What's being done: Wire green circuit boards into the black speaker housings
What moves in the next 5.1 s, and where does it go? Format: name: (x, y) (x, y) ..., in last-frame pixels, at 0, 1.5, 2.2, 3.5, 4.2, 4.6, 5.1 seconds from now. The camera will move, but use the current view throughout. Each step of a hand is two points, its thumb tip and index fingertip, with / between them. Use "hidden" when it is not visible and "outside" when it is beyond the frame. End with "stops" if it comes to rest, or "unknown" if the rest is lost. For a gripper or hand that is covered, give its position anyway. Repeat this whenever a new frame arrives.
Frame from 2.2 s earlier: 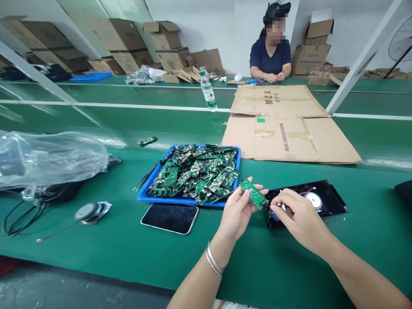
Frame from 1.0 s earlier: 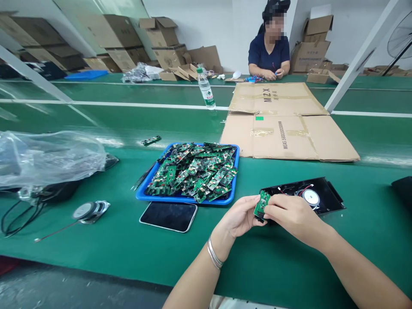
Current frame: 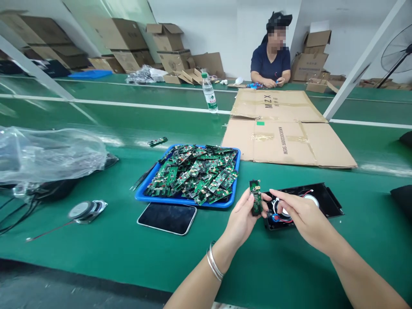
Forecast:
green circuit board: (256, 197) (264, 205) (260, 200) (285, 198) (289, 198) (289, 201) (296, 210)
black speaker housing: (303, 205) (303, 205) (299, 210) (312, 221) (308, 221) stops
left hand: (257, 195)/(263, 192) (263, 212)/(264, 201) (261, 203)/(258, 189) (292, 203)/(292, 198) (292, 206)/(297, 192) (293, 207)/(297, 195) (296, 211)/(309, 211)
right hand: (283, 202)/(270, 193) (272, 210)/(271, 217) (296, 227)/(292, 186) (299, 210)/(296, 208) (299, 217)/(295, 221) (299, 217)/(295, 223) (294, 217)/(291, 212)

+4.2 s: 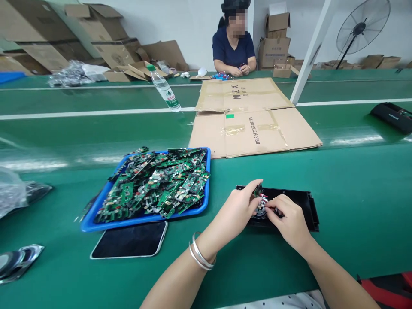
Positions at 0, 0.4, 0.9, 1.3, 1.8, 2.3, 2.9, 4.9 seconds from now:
green circuit board: (257, 191) (258, 193) (262, 202) (263, 203) (249, 196) (255, 190) (262, 197) hidden
left hand: (260, 198)/(265, 182) (261, 199)/(265, 185) (262, 203)/(275, 199) (262, 204)/(273, 200) (252, 201)/(254, 197) (255, 195)/(259, 185) (262, 202)/(269, 185) (167, 163)/(170, 165)
right hand: (269, 207)/(266, 212) (269, 206)/(267, 213) (265, 207)/(264, 203) (265, 207)/(266, 210) (262, 207)/(258, 201) (268, 207)/(264, 209) (266, 209)/(266, 215) unknown

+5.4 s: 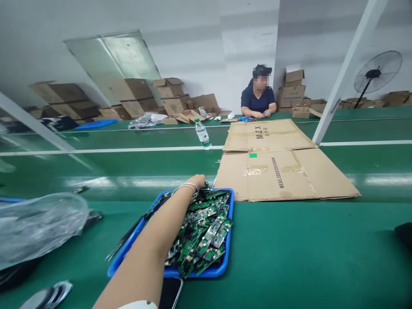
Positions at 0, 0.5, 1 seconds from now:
green circuit board: (207, 185) (220, 167) (293, 257)
left hand: (222, 176)/(219, 173) (221, 176)/(220, 172) (292, 262)/(293, 249)

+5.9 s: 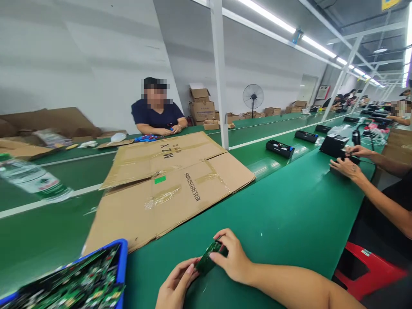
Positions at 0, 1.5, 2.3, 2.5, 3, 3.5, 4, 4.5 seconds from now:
green circuit board: (209, 257) (207, 258) (207, 264) (204, 268) (208, 258) (206, 270) (208, 262) (212, 249)
left hand: (193, 268)/(197, 262) (197, 269)/(198, 261) (194, 270)/(195, 270) (190, 268)/(192, 264) (188, 268)/(191, 262) (193, 269)/(195, 268) (183, 269)/(183, 262) (183, 268)/(181, 263)
right hand: (212, 258)/(213, 246) (216, 249)/(216, 246) (212, 260)/(217, 259) (210, 273)/(211, 268) (215, 258)/(213, 258) (212, 264)/(209, 264) (212, 261)/(212, 260) (217, 248)/(219, 248)

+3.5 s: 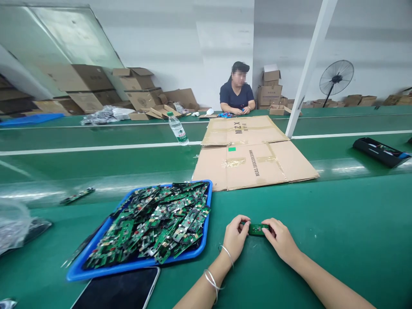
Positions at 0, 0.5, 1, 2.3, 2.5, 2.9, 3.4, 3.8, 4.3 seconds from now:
green circuit board: (258, 229) (261, 224) (265, 217) (267, 218) (263, 222) (263, 226) (271, 220) (265, 227) (266, 229)
left hand: (250, 223)/(251, 223) (243, 218)/(243, 213) (244, 217)/(242, 213) (244, 218)/(243, 213) (244, 218)/(243, 213) (244, 217)/(243, 213) (244, 218)/(244, 214) (244, 218)/(244, 214) (252, 229)/(258, 230)
right hand: (263, 228)/(261, 227) (265, 226)/(263, 225) (270, 219)/(270, 220) (270, 219)/(268, 219) (271, 220)/(267, 219) (268, 223)/(266, 218) (273, 219)/(271, 221) (268, 224)/(266, 228) (264, 231)/(261, 227)

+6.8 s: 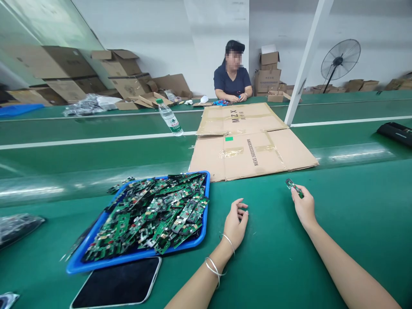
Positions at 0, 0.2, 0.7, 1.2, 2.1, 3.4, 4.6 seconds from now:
green circuit board: (295, 188) (294, 187) (296, 187) (281, 196) (269, 221) (257, 211) (260, 210)
right hand: (293, 188)/(292, 188) (292, 188)/(292, 189) (294, 188)/(293, 191) (280, 197)/(281, 200) (268, 220)/(270, 223) (263, 217)/(256, 208) (262, 212)/(255, 207)

